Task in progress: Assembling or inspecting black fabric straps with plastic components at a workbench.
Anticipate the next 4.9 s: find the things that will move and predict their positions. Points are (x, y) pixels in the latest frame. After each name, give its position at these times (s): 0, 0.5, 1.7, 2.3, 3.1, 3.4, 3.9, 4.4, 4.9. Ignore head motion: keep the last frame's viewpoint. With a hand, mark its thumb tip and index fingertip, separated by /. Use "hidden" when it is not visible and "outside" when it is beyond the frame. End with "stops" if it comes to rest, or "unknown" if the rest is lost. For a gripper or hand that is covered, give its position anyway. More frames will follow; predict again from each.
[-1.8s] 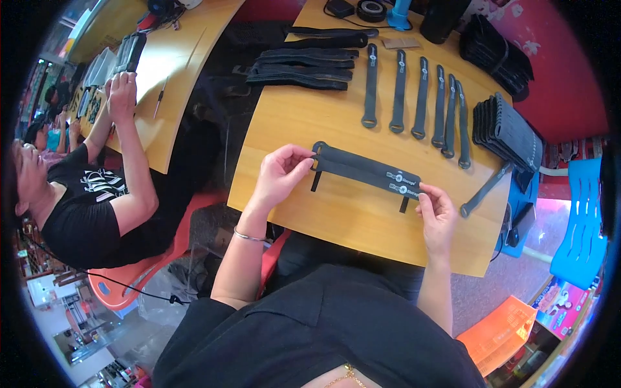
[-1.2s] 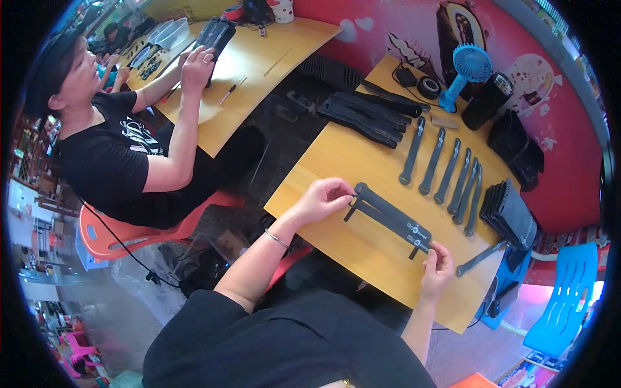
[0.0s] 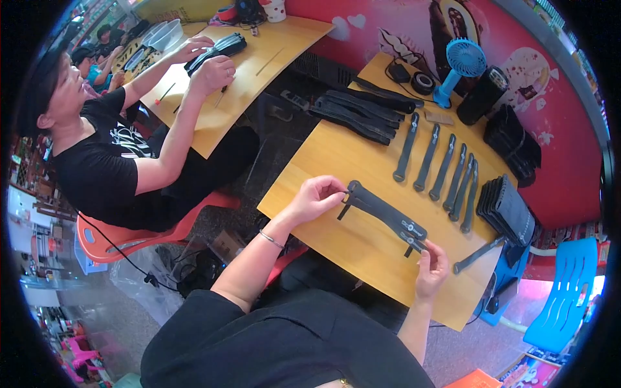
right hand: (426, 248)/(429, 241) (427, 246)/(429, 241) (426, 244)/(429, 239) (424, 243)/(430, 236) (424, 241)/(430, 240) (424, 242)/(430, 240) (422, 242)/(430, 237) (422, 239)/(438, 232) (421, 239)/(437, 232)

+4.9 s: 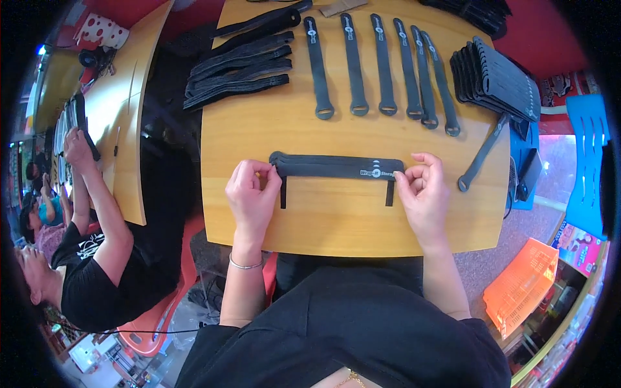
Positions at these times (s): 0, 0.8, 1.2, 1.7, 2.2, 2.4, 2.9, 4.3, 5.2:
grey hook-and-loop strap with white logo: (317, 68) (317, 68) (317, 68) (317, 68) (317, 68) (317, 68) (317, 68) (309, 68) (297, 259)
left hand: (275, 167)/(269, 169) (274, 169)/(269, 170) (272, 169)/(269, 169) (387, 219)/(380, 169) (384, 203)/(382, 162) (340, 111)/(333, 93) (323, 79)/(310, 54) (312, 78)/(308, 71) (307, 222)/(312, 206)
right hand: (401, 173)/(418, 155) (398, 175)/(413, 164) (399, 174)/(414, 159) (400, 171)/(411, 154) (405, 171)/(407, 165) (405, 169)/(410, 162) (401, 168)/(407, 156) (336, 83)/(347, 46) (381, 198)/(347, 170)

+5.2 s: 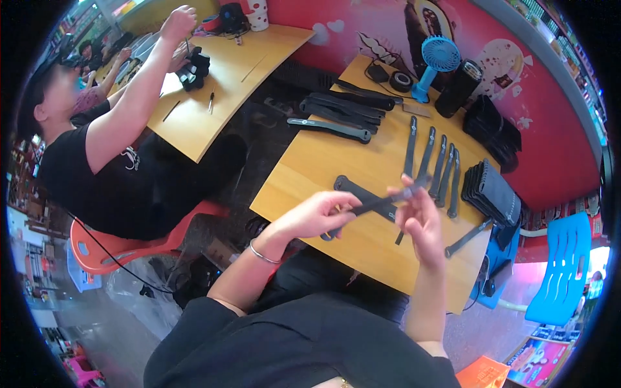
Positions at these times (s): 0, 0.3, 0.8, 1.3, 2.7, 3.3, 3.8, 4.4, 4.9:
grey hook-and-loop strap with white logo: (376, 205) (392, 272) (381, 277) (384, 270) (377, 206) (379, 198) stops
left hand: (355, 217)/(361, 210) (315, 161)/(309, 129) (247, 72)/(218, 61) (270, 80)/(238, 62) (332, 197)/(335, 192) (331, 188)/(335, 184) stops
right hand: (417, 203)/(403, 187) (427, 251)/(410, 256) (409, 255)/(397, 256) (414, 257)/(402, 254) (413, 239)/(414, 233) (414, 234)/(419, 228) (416, 230)/(424, 230) unknown

